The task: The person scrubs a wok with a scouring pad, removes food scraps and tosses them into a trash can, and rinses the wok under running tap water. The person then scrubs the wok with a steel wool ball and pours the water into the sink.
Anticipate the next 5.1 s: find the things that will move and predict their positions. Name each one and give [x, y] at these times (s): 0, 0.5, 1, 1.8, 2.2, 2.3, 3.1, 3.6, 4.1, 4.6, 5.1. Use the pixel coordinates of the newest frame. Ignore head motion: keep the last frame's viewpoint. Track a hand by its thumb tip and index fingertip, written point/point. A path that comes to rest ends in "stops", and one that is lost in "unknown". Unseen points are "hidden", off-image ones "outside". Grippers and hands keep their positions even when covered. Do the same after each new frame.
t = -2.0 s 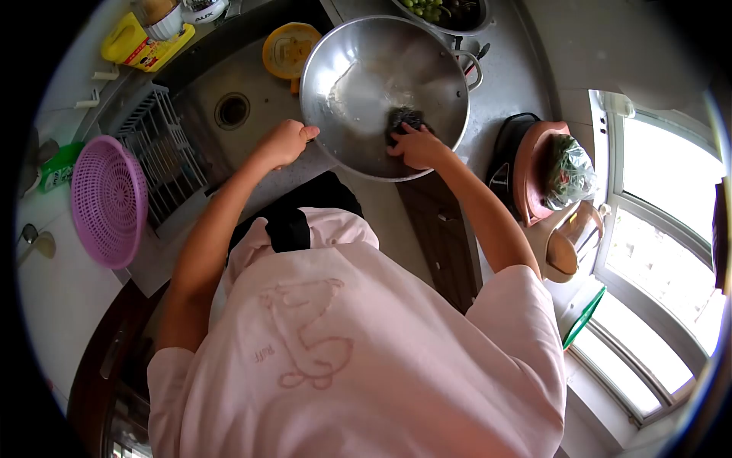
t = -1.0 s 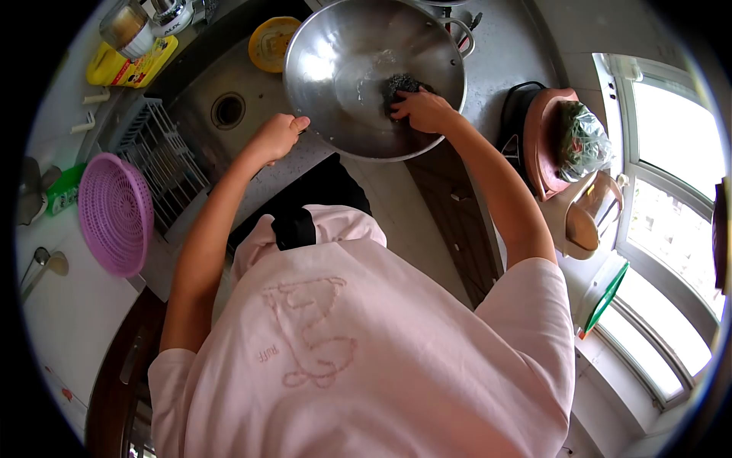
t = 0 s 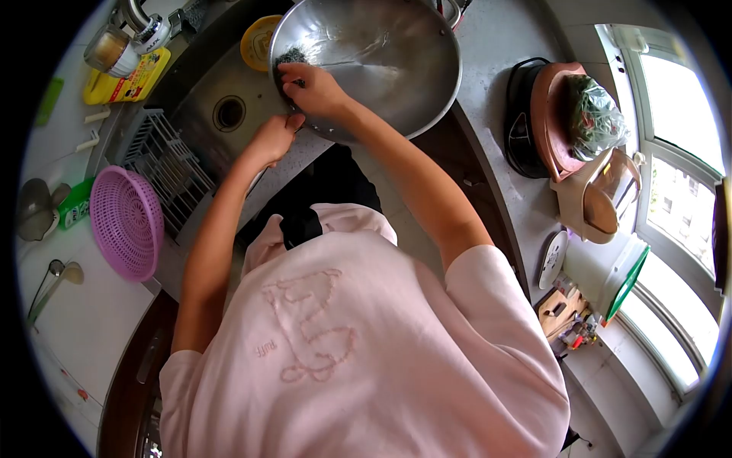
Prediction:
steel wool ball: [292, 63] [409, 85] [315, 62] [354, 91] [345, 89] [324, 71] [317, 59] [374, 52] [338, 87] [308, 67] [317, 83]
right hand: [289, 86]/[283, 68] [400, 118]/[403, 117] [298, 92]/[297, 76] [345, 129]/[330, 118] [338, 125]/[324, 111] [313, 103]/[303, 84] [314, 97]/[300, 81] [359, 85]/[358, 68] [343, 120]/[325, 109] [310, 104]/[296, 90] [340, 115]/[315, 114]

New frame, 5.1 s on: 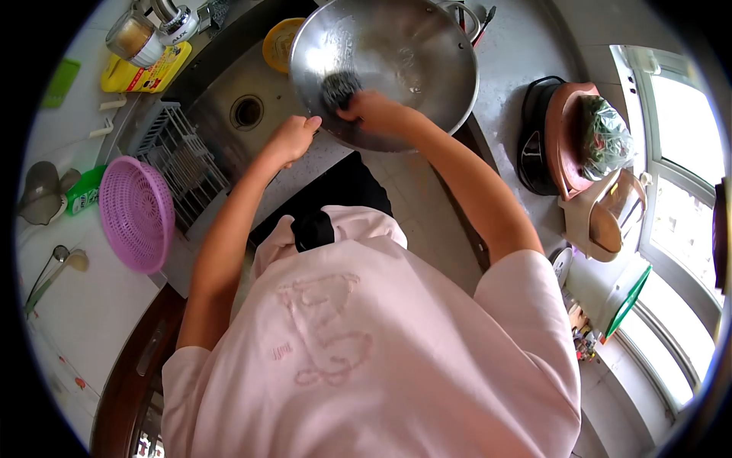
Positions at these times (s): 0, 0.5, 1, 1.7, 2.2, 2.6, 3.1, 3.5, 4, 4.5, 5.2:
steel wool ball: [340, 90] [333, 87] [438, 37] [407, 104] [416, 104] [411, 100] [336, 78] [436, 87] [402, 111] [437, 100] [385, 24]
right hand: [361, 124]/[336, 120] [329, 121]/[322, 113] [457, 68]/[450, 56] [425, 122]/[430, 122] [438, 125]/[427, 117] [434, 126]/[421, 111] [326, 122]/[321, 99] [429, 120]/[428, 111] [413, 137]/[406, 133] [453, 122]/[450, 115] [392, 62]/[383, 41]

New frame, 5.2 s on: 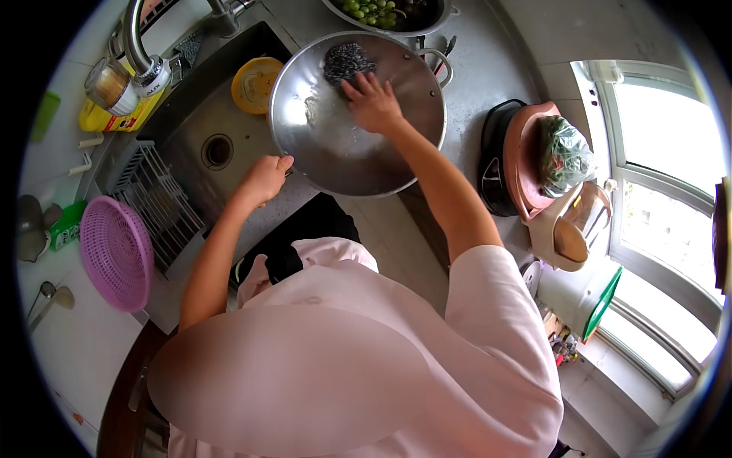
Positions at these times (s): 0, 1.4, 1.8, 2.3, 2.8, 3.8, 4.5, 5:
steel wool ball: [347, 65] [404, 89] [359, 142] [383, 95] [325, 87] [386, 109] [383, 62] [299, 122]
right hand: [353, 103]/[345, 82] [411, 122]/[407, 106] [345, 178]/[352, 173] [373, 125]/[375, 115] [315, 113]/[325, 106] [388, 136]/[377, 116] [365, 80]/[372, 57] [311, 145]/[297, 113]

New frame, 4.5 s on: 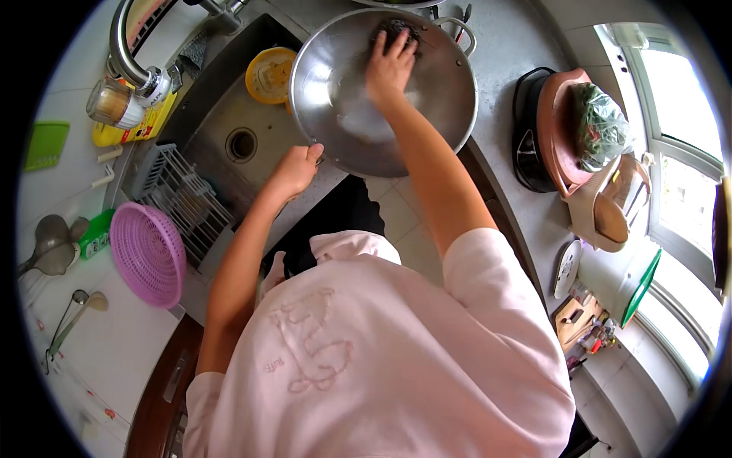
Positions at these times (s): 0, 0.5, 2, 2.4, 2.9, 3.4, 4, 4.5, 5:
steel wool ball: [396, 37] [311, 109] [345, 43] [376, 157] [380, 18] [414, 96] [351, 116] [343, 114] [362, 103]
left hand: [319, 144]/[313, 172] [320, 145]/[311, 172] [331, 154]/[315, 171] [319, 142]/[313, 166] [319, 139]/[307, 163] [316, 140]/[307, 163] [318, 139]/[309, 164] [326, 158]/[316, 168] [323, 159]/[310, 167]
right hand: [380, 57]/[384, 33] [331, 129]/[312, 99] [311, 59]/[342, 32] [375, 163]/[373, 159] [401, 40]/[397, 37] [430, 129]/[420, 120] [371, 150]/[350, 132] [366, 145]/[349, 131] [376, 138]/[361, 122]

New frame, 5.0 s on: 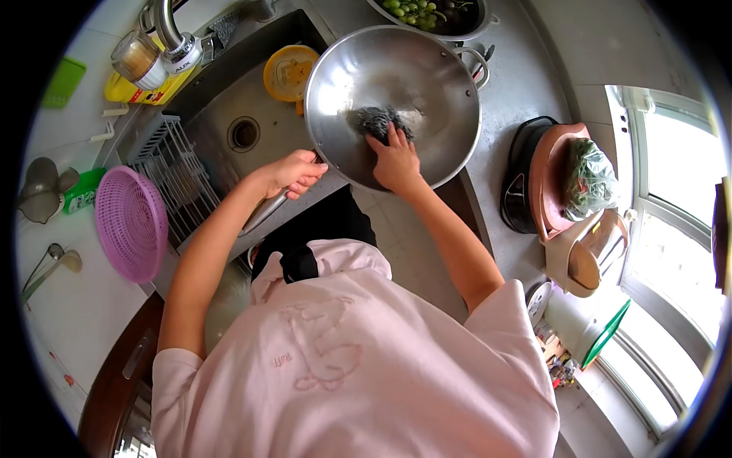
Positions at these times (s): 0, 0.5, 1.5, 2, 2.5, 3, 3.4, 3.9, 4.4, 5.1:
stainless steel wok: [392, 109] [393, 109] [395, 110] [391, 110] [333, 120] [272, 124] [266, 133] [234, 144] [221, 137] [221, 128]
steel wool ball: [381, 124] [414, 80] [426, 141] [417, 141] [323, 140] [202, 164] [82, 205] [82, 205] hidden hidden
left hand: [328, 167]/[314, 173] [328, 168]/[316, 173] [335, 156]/[320, 175] [337, 162]/[319, 180] [287, 187]/[274, 211] [248, 195]/[242, 222] [240, 202]/[239, 230] [227, 212]/[222, 239] [209, 209]/[213, 235] [217, 190]/[222, 215]
right hand: [379, 156]/[368, 138] [390, 99]/[397, 74] [402, 156]/[405, 150] [402, 154]/[405, 147] [373, 149]/[364, 116] [303, 117]/[303, 103] [327, 43]/[335, 13] [241, 52]/[255, 50] [272, 41]/[281, 38] [308, 80]/[306, 57]

